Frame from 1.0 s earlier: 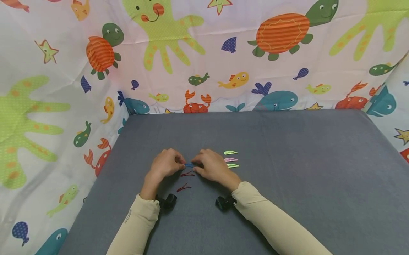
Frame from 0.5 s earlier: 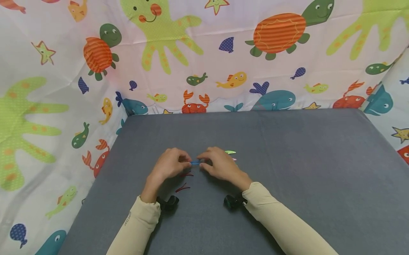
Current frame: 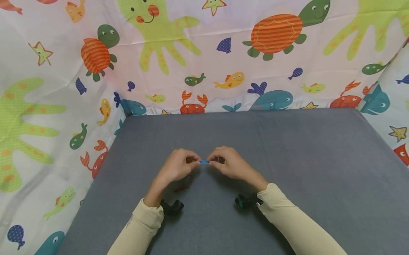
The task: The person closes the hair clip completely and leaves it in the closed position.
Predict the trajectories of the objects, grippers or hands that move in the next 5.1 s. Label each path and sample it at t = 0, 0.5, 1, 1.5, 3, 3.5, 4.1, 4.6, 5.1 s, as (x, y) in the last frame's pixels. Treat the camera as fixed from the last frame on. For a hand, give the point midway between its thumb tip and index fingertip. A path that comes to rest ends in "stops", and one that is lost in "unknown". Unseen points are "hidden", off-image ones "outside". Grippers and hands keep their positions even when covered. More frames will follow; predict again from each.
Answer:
blue snap hair clip: (204, 162) (212, 164) (216, 168) (219, 170) (225, 167) (227, 169) stops
left hand: (202, 163) (209, 165) (213, 168) (216, 170) (223, 168) stops
right hand: (210, 163) (218, 165) (222, 168) (225, 171) (232, 168) (233, 170) stops

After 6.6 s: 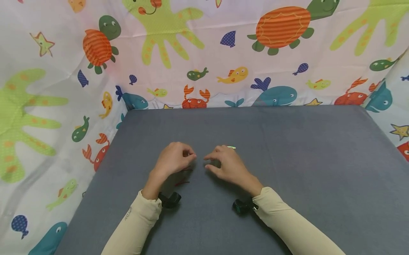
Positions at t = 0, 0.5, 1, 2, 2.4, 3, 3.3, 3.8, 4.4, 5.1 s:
red snap hair clip: (187, 169) (187, 169) (187, 169) (187, 169) (191, 165) (208, 161) (215, 161) (220, 163) stops
left hand: (197, 157) (189, 163) (186, 167) (185, 168) (191, 165) (208, 163) (214, 162) (219, 165) stops
right hand: (206, 163) (196, 168) (192, 167) (190, 168) (195, 165) (211, 163) (219, 162) (224, 165) stops

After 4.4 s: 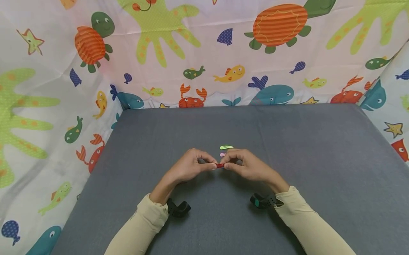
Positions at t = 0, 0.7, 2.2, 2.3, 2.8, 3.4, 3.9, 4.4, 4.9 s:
red snap hair clip: (220, 165) (220, 162) (224, 168) (223, 169) (226, 172) stops
left hand: (218, 166) (217, 164) (222, 169) (222, 169) (224, 174) (225, 173) (225, 173) (225, 172) (213, 166)
right hand: (223, 166) (223, 163) (230, 169) (230, 170) (232, 173) (233, 173) (233, 173) (230, 174) (228, 174)

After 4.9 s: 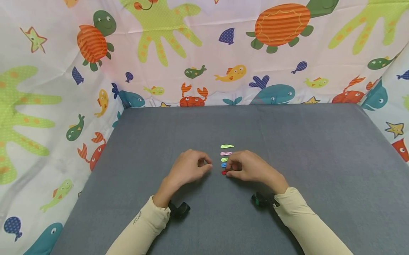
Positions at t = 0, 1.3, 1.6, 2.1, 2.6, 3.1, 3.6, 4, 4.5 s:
red snap hair clip: hidden (181, 181) (181, 182) (180, 182) (188, 177) (203, 168) (217, 165) (221, 166) (224, 167)
left hand: (213, 165) (178, 185) (177, 186) (177, 186) (185, 179) (202, 170) (214, 167) (219, 167) (222, 168)
right hand: (229, 173) (196, 174) (195, 175) (184, 181) (191, 179) (207, 170) (220, 168) (225, 169) (228, 169)

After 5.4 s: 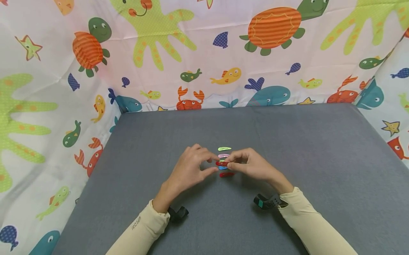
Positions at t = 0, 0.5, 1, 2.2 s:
red snap hair clip: (222, 164) (222, 165) (222, 168) (227, 180)
left hand: (220, 165) (219, 166) (220, 170) (225, 183)
right hand: (227, 165) (226, 165) (229, 170) (235, 181)

